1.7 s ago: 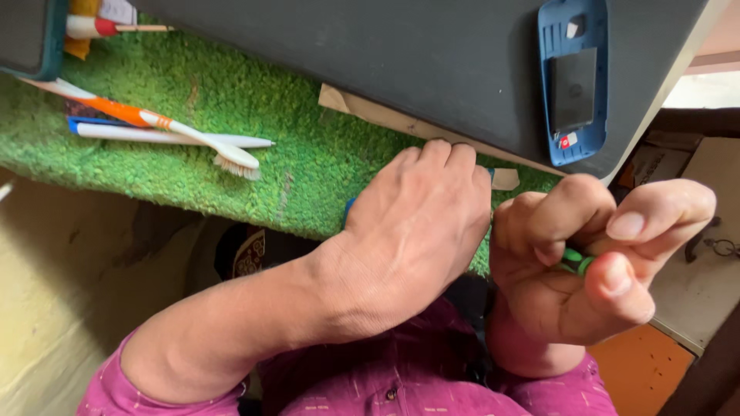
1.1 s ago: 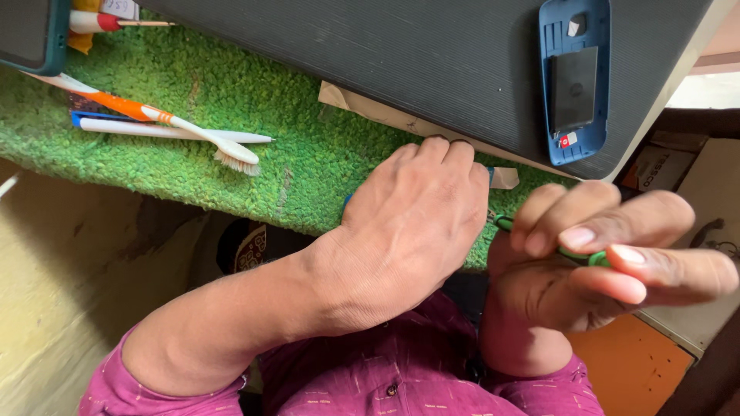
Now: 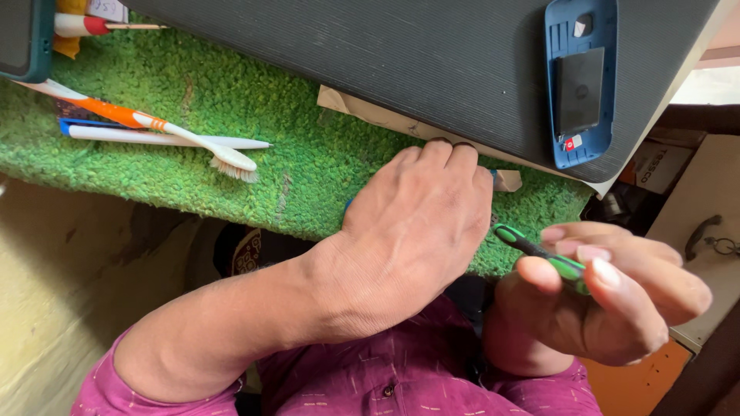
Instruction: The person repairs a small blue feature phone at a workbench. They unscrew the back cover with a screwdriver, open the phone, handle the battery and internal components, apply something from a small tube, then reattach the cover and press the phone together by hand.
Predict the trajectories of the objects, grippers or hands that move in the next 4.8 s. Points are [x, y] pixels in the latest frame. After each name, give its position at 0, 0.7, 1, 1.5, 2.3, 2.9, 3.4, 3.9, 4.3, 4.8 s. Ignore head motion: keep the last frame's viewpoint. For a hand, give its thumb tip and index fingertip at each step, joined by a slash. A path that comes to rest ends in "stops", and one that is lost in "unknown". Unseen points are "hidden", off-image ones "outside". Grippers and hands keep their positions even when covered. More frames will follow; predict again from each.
blue feature phone body: [348, 205] [354, 203] [357, 202] [363, 201] [354, 193] [353, 190] [352, 187] [452, 231] [453, 192] [452, 203]
green and black screwdriver: [536, 251] [541, 253] [548, 238] [521, 230] [472, 232] [483, 234] [472, 235] [513, 260] [526, 246] [511, 257]
left hand: [467, 216]/[463, 199] [459, 217]/[458, 198] [468, 213]/[462, 199] [453, 244]/[471, 213] [421, 254]/[450, 226] [426, 252]/[454, 224] [423, 243]/[449, 218] [431, 241]/[442, 221] [442, 229]/[415, 106] [426, 236]/[427, 126]
right hand: [527, 257]/[597, 252] [526, 250]/[599, 256] [559, 253]/[618, 238] [483, 227]/[483, 216] [462, 249]/[460, 225] [461, 244]/[460, 229] [455, 246]/[453, 227] [461, 243]/[471, 228] [495, 232]/[491, 178] [446, 253]/[486, 196]

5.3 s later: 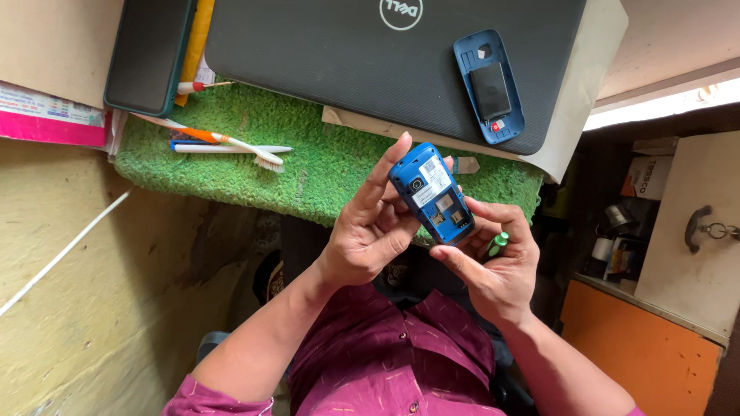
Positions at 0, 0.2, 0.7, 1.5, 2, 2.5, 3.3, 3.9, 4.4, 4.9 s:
blue feature phone body: [431, 194] [426, 193] [428, 192] [415, 192] stops
green and black screwdriver: [494, 247] [498, 241] [543, 214] [511, 218] [510, 226] [480, 240] [463, 249] [453, 241] [403, 266] [404, 272]
flat metal pry tool with white and yellow label: [464, 165] [464, 165] [464, 165] [464, 165] [464, 165] [464, 165] [464, 165] [464, 165] [428, 163] [478, 168]
left hand: [414, 226]/[399, 136] [415, 232]/[398, 140] [416, 228]/[422, 180] [454, 254]/[450, 247] [407, 217]/[405, 215] [429, 247]/[431, 235] [418, 237]/[425, 227] [413, 228]/[421, 220] [426, 215]/[439, 210] [428, 222]/[442, 215]
right hand: [438, 251]/[467, 205] [447, 249]/[465, 197] [546, 205]/[566, 144] [536, 206]/[555, 187] [508, 228]/[524, 216] [497, 238]/[485, 235] [479, 255]/[476, 253] [465, 251]/[464, 251] [482, 182]/[468, 160] [502, 179]/[504, 180]

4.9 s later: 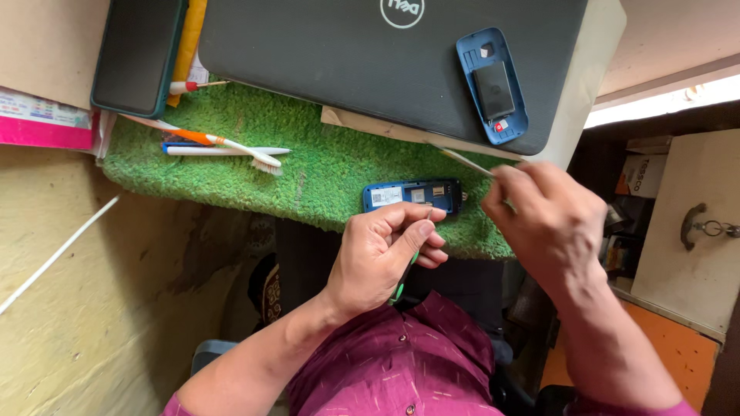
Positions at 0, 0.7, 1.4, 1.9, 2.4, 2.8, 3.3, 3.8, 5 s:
flat metal pry tool with white and yellow label: [480, 169] [501, 247] [503, 247] [487, 267] [474, 278] [463, 283] [457, 281] [465, 283] [470, 283]
left hand: [429, 224]/[442, 216] [430, 240]/[439, 230] [433, 245]/[442, 232] [432, 249]/[438, 231] [428, 247]/[435, 234] [426, 246]/[434, 234] [426, 243]/[433, 229] [427, 247]/[433, 236] [428, 250]/[432, 243]
right hand: [503, 180]/[505, 180] [449, 252]/[465, 228] [451, 253]/[469, 236] [443, 258]/[459, 243] [447, 270]/[452, 248] [445, 266]/[444, 257] [443, 255]/[444, 255] [442, 265]/[443, 254] [443, 266]/[449, 252]

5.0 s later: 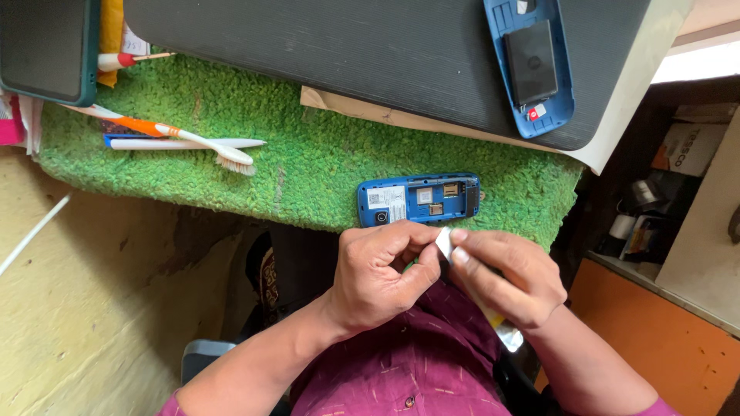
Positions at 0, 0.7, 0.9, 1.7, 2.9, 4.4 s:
flat metal pry tool with white and yellow label: [482, 298] [496, 293] [494, 293] [504, 288] [512, 289] [521, 286]
right hand: [451, 264]/[459, 252] [457, 246]/[470, 240] [459, 261]/[461, 247] [461, 257]/[464, 243] [462, 255]/[467, 242] [474, 256]/[475, 247]

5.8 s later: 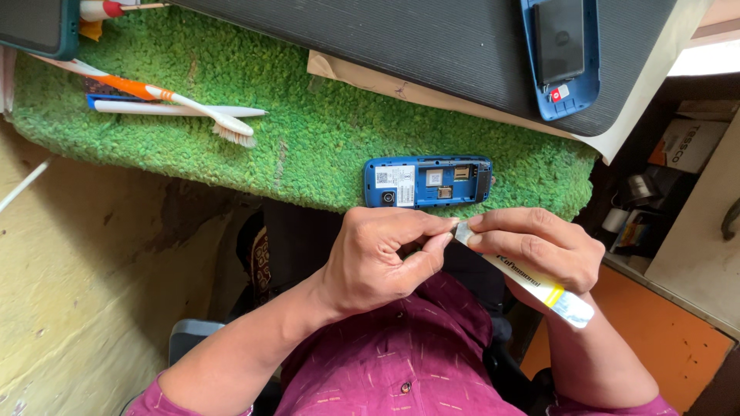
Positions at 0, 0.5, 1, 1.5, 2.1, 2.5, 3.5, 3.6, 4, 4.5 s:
flat metal pry tool with white and yellow label: [524, 277] [524, 273] [526, 270] [532, 272] [525, 279] [524, 277] [522, 280] [520, 285] [503, 293] [500, 290]
right hand: [476, 243]/[478, 232] [474, 243]/[476, 233] [475, 241]/[476, 232] [483, 236]/[484, 232] [474, 247]/[480, 234] [472, 247]/[480, 235] [462, 253]/[479, 237] [461, 252]/[477, 238] [454, 245]/[475, 239] [449, 250]/[468, 242]

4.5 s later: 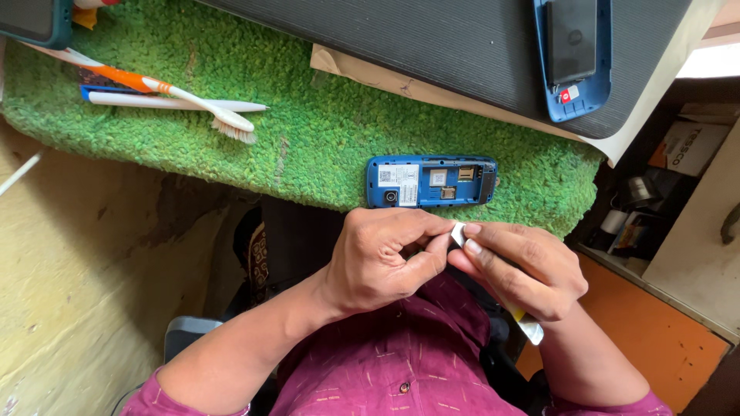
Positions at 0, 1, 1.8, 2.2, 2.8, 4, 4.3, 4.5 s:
flat metal pry tool with white and yellow label: [501, 292] [524, 283] [524, 283] [523, 281] [527, 282] [524, 283] [520, 281] [513, 288]
right hand: [449, 250]/[469, 243] [462, 253]/[484, 241] [461, 252]/[481, 242] [466, 247]/[486, 238] [466, 248]/[487, 240] [462, 251]/[482, 241] stops

